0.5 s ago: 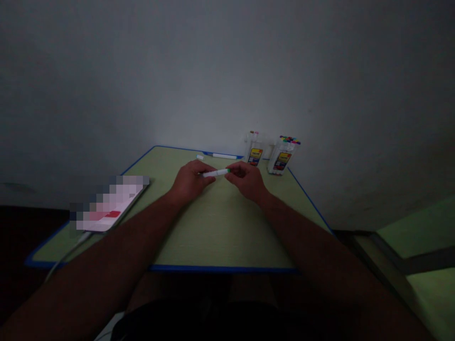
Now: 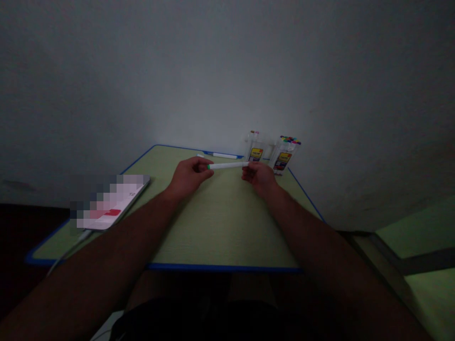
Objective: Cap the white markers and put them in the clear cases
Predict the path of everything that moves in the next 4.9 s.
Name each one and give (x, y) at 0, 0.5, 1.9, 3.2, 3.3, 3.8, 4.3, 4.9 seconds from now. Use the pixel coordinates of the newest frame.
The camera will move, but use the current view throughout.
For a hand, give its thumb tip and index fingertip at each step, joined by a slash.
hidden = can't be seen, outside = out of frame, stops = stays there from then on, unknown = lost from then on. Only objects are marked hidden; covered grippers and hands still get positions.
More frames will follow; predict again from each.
white marker with green ends: (228, 166) (227, 166) (269, 133) (258, 148) stops
white marker with blue end: (224, 154) (224, 154) (224, 154) (224, 154) (224, 154) (224, 154) (221, 154) (223, 167)
left hand: (214, 172)/(213, 165) (212, 173)/(212, 167) (212, 186)/(213, 180) (211, 185)/(211, 179) (211, 185)/(211, 179) (206, 180)/(205, 175) (194, 172)/(194, 168) (196, 173)/(195, 169)
right hand: (247, 164)/(248, 163) (246, 162)/(247, 163) (278, 120)/(277, 119) (263, 136)/(262, 132) (263, 136)/(262, 131) (240, 126)/(240, 131) (224, 160)/(222, 157) (226, 168)/(223, 164)

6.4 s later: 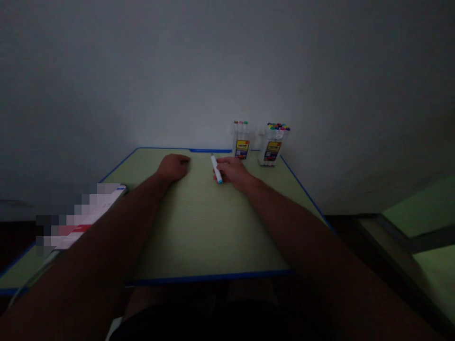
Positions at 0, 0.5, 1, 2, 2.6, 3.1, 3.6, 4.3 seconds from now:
white marker cap with blue tip: (182, 163) (178, 173) (182, 168) (177, 170) (177, 166) (180, 168) stops
left hand: (184, 166)/(188, 159) (179, 177)/(179, 167) (188, 174)/(185, 168) (181, 175)/(180, 166) (186, 171)/(183, 165) (189, 173)/(186, 167) stops
right hand: (216, 167)/(215, 162) (217, 168)/(216, 162) (215, 172)/(213, 164) (210, 174)/(207, 164) (211, 175)/(207, 165) (210, 175)/(207, 165) (210, 173)/(208, 164) (208, 175)/(207, 167)

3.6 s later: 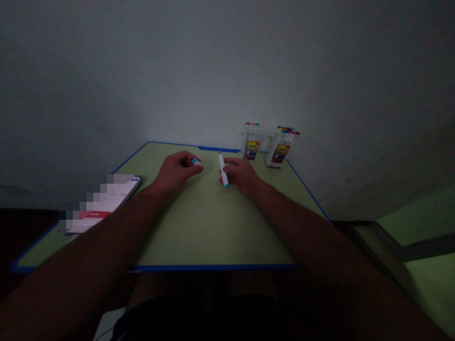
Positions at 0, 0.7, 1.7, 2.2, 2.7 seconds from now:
white marker cap with blue tip: (197, 163) (197, 162) (189, 156) (197, 162) (202, 165)
left hand: (204, 168)/(199, 164) (204, 167)/(199, 165) (197, 159)/(191, 158) (205, 167)/(199, 163) (210, 170)/(202, 165)
right hand: (222, 170)/(220, 161) (219, 172)/(219, 164) (224, 176)/(223, 172) (223, 179)/(220, 174) (223, 180)/(221, 174)

